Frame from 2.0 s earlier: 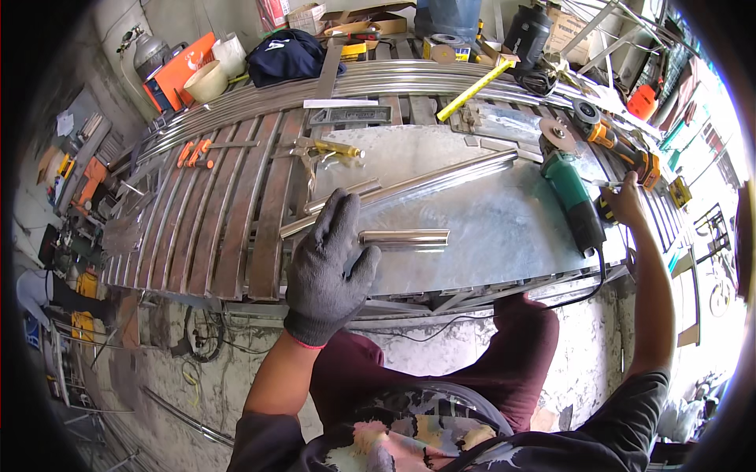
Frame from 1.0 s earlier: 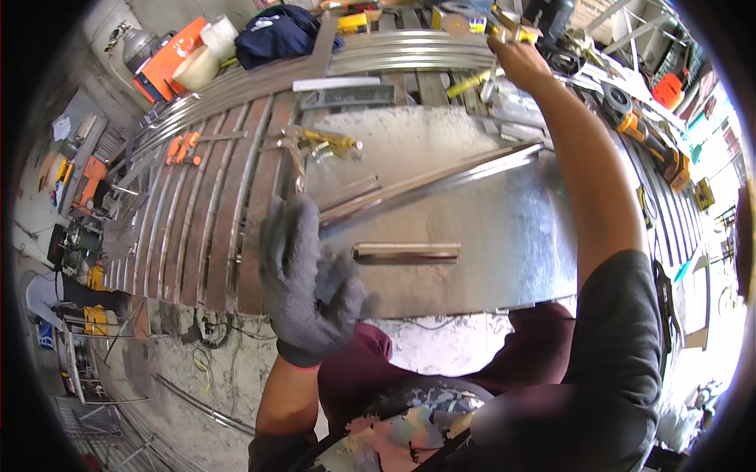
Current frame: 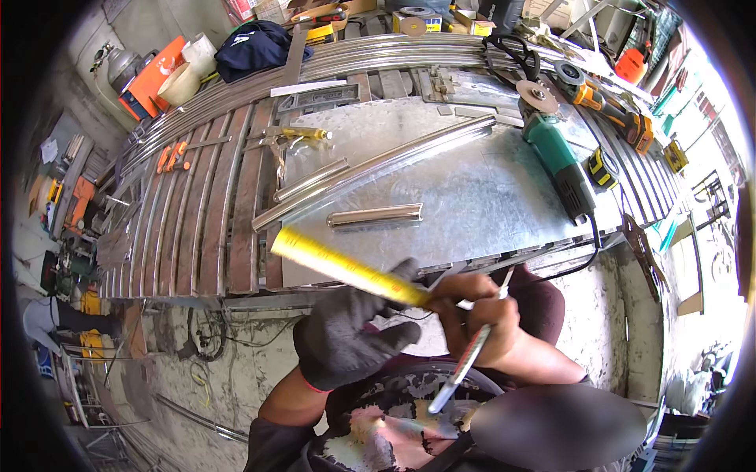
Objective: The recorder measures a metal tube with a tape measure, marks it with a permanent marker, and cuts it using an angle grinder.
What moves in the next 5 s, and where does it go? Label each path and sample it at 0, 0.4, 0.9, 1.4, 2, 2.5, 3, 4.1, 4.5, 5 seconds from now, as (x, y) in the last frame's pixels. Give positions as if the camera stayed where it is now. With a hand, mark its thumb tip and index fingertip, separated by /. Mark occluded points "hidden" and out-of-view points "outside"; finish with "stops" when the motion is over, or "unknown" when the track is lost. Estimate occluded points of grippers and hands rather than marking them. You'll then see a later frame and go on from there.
short steel tube: (374, 215) (374, 215) (410, 224) (410, 229) (403, 215) (404, 191) (382, 184) (378, 198) (387, 187) (381, 178)
yellow measuring tape strip: (352, 271) (379, 220) (432, 159) (412, 261) (436, 234) (437, 212) (410, 210) (409, 198) (415, 197) (411, 182)
white and red long-nib marker: (471, 349) (470, 330) (509, 270) (506, 284) (501, 256) (515, 247) (505, 267) (506, 289) (518, 264) (512, 261)
grey work glove with red cuff: (352, 333) (343, 305) (349, 266) (352, 267) (348, 249) (371, 257) (365, 256) (372, 273) (360, 259) (372, 258)
left hand: (411, 320)/(402, 269) (395, 278)/(387, 222) (399, 240)/(406, 216) (413, 248)/(428, 206) (410, 234)/(420, 181) (404, 223)/(411, 178) (402, 194)/(417, 180) (410, 209)/(422, 224) (420, 199)/(435, 202) (401, 200)/(427, 211)
right hand: (437, 297)/(468, 304) (448, 282)/(475, 286) (477, 235)/(508, 229) (449, 268)/(490, 237) (430, 239)/(478, 221) (433, 216)/(484, 206) (441, 223)/(508, 220) (447, 229)/(522, 238) (464, 204)/(522, 208) (451, 209)/(516, 212)

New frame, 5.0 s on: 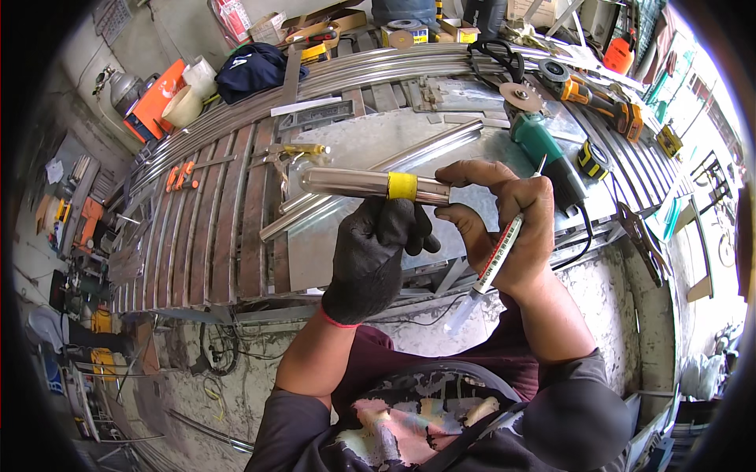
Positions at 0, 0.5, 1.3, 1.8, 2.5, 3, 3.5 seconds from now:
short steel tube: (377, 184) (379, 190) (438, 184) stops
yellow measuring tape strip: (403, 186) (410, 192) (376, 176) (341, 160) stops
white and red long-nib marker: (500, 251) (510, 249) (499, 215) (505, 240) (515, 338) (511, 346) (501, 366)
grey work glove with red cuff: (372, 257) (378, 261) (341, 225) (355, 217) (363, 350) (342, 369) (329, 350)
left hand: (395, 203)/(420, 212) (410, 204)/(428, 227) (382, 194)/(368, 190) (437, 243)/(423, 151) (369, 446)/(439, 427) (399, 421)/(460, 363) (413, 410)/(465, 351)
right hand: (440, 208)/(498, 205) (446, 208)/(505, 201) (481, 197)/(504, 183) (469, 221)/(497, 194) (488, 338)/(492, 311) (492, 335)/(495, 324) (471, 334)/(477, 332)

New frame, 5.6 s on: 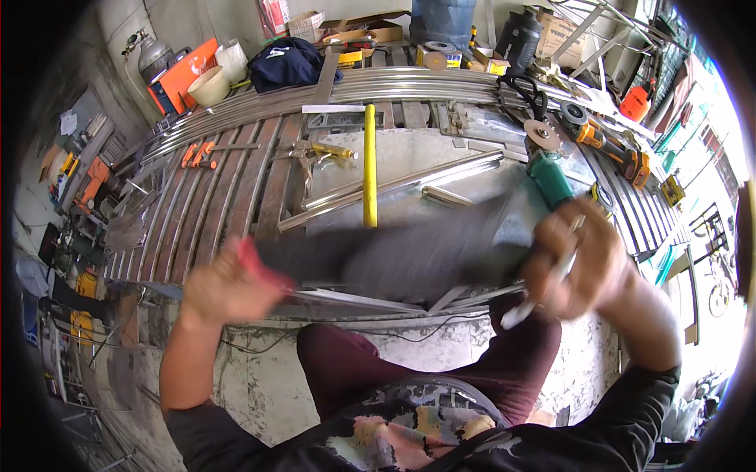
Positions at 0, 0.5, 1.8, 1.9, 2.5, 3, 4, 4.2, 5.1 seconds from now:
short steel tube: (454, 198) (454, 198) (405, 254) (405, 254) (422, 219) (416, 218) (405, 213) (407, 210) (411, 207)
yellow measuring tape strip: (370, 165) (376, 161) (431, 195) (431, 194) (436, 222) (425, 224) (436, 219) (439, 217) (442, 215)
white and red long-nib marker: (546, 283) (523, 144) (511, 313) (512, 313) (535, 300) (515, 281) (506, 273) (509, 271) (516, 268)
grey work glove with red cuff: (396, 256) (490, 122) stops
left hand: (264, 258)/(275, 240) (377, 151)/(363, 129) (429, 264)/(410, 171) (429, 267)/(413, 172) (448, 244)/(451, 227) (431, 227)/(447, 235) (440, 235)/(453, 246) (444, 233)/(456, 245) (445, 222)/(463, 244)
right hand: (525, 259)/(535, 262) (527, 139)/(539, 123) (459, 263)/(507, 274) (459, 263)/(507, 273) (478, 235)/(533, 252) (466, 232)/(517, 240) (458, 232)/(505, 234) (460, 229)/(507, 237) (475, 222)/(516, 232)

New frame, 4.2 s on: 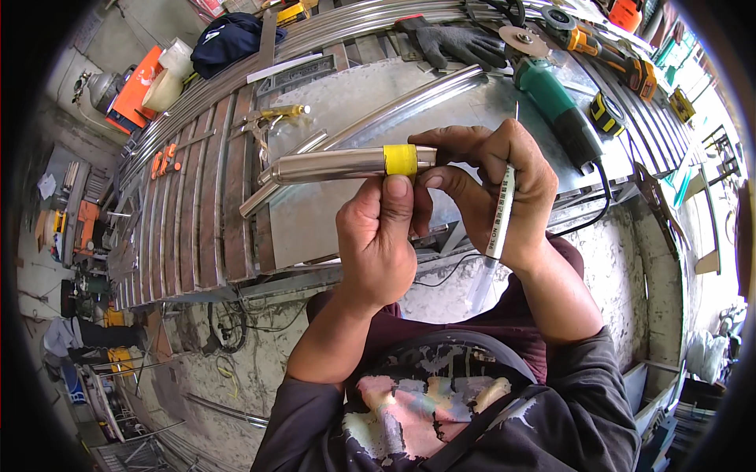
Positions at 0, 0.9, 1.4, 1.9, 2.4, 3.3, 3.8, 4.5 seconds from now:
short steel tube: (353, 164) (356, 159) (352, 157) (353, 156) (353, 157) (367, 160) stops
white and red long-nib marker: (500, 215) (508, 210) (506, 212) (511, 212) (514, 212) (526, 220) (501, 226) (486, 225)
left hand: (402, 182)/(427, 191) (400, 169)/(434, 189) (398, 177)/(421, 195) (402, 177)/(424, 194) (402, 176)/(426, 193) (401, 168)/(426, 192) stops
right hand: (426, 171)/(489, 170) (443, 159)/(500, 163) (436, 160)/(494, 162) (438, 157)/(498, 164) (436, 159)/(499, 163) (459, 205)/(468, 176) (440, 199)/(446, 178) (431, 189)/(437, 177)

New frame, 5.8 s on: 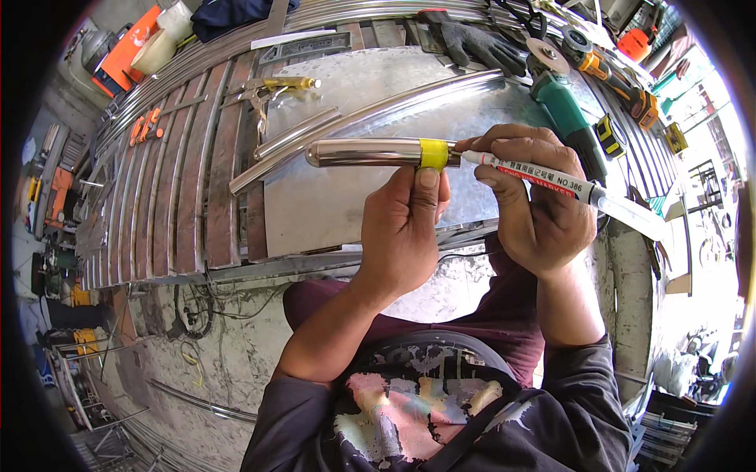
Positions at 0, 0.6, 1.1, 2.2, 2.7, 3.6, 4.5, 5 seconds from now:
short steel tube: (384, 152) (375, 155) (350, 147) (359, 153) (356, 151) (315, 197) (327, 324) (325, 301)
yellow measuring tape strip: (433, 153) (408, 294) (350, 147) (359, 150) (353, 152) (339, 211) (388, 304) (388, 284)
white and red long-nib marker: (555, 184) (568, 153) (544, 188) (563, 178) (568, 215) (647, 191) (570, 183) (587, 202)
left hand: (434, 168)/(449, 193) (370, 195)/(358, 225) (327, 211)/(306, 243) (333, 209)/(323, 238) (319, 232)/(309, 248) (350, 243)/(369, 278) (405, 288)/(404, 272) (393, 274)/(397, 268)
right hand: (485, 169)/(479, 162) (525, 164)/(532, 134) (445, 199)/(483, 161) (473, 178)/(504, 130) (444, 209)/(496, 172) (633, 199)/(617, 158) (479, 277)/(480, 211) (480, 281)/(487, 221)

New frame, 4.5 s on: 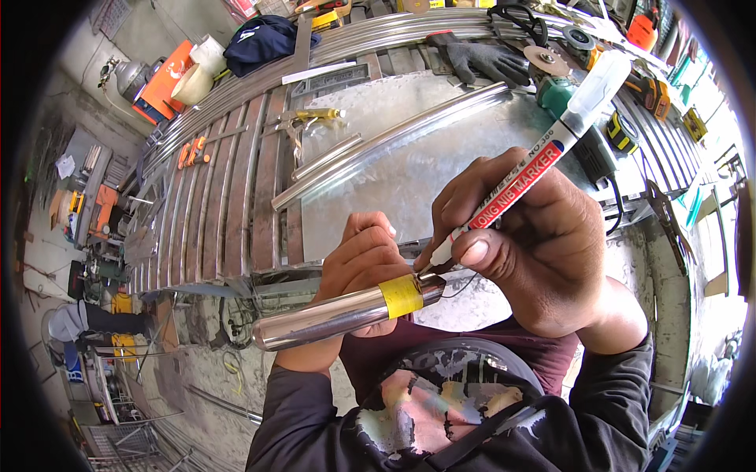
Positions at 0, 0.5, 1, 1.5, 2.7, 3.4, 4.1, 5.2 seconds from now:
short steel tube: (348, 312) (348, 292) (349, 273) (347, 261) (418, 361) (416, 360) (396, 350) (345, 188)
yellow measuring tape strip: (400, 296) (401, 279) (403, 260) (401, 249) (437, 326) (436, 324) (420, 308) (388, 191)
white and red long-nib marker: (529, 173) (547, 188) (561, 207) (567, 221) (549, 251) (547, 265) (555, 252) (558, 174)
left hand: (416, 283)/(414, 269) (406, 271)/(409, 266) (415, 265)/(409, 255) (405, 256)/(414, 240) (405, 294)/(402, 286) (408, 304)/(406, 289) (389, 282)/(389, 275) (386, 209)/(406, 234)
right hand: (450, 257)/(456, 207) (453, 261)/(461, 214) (461, 260)/(463, 220) (461, 265)/(463, 222) (495, 305)/(497, 262) (461, 319)/(465, 295) (467, 305)/(470, 270) (515, 152)/(499, 141)

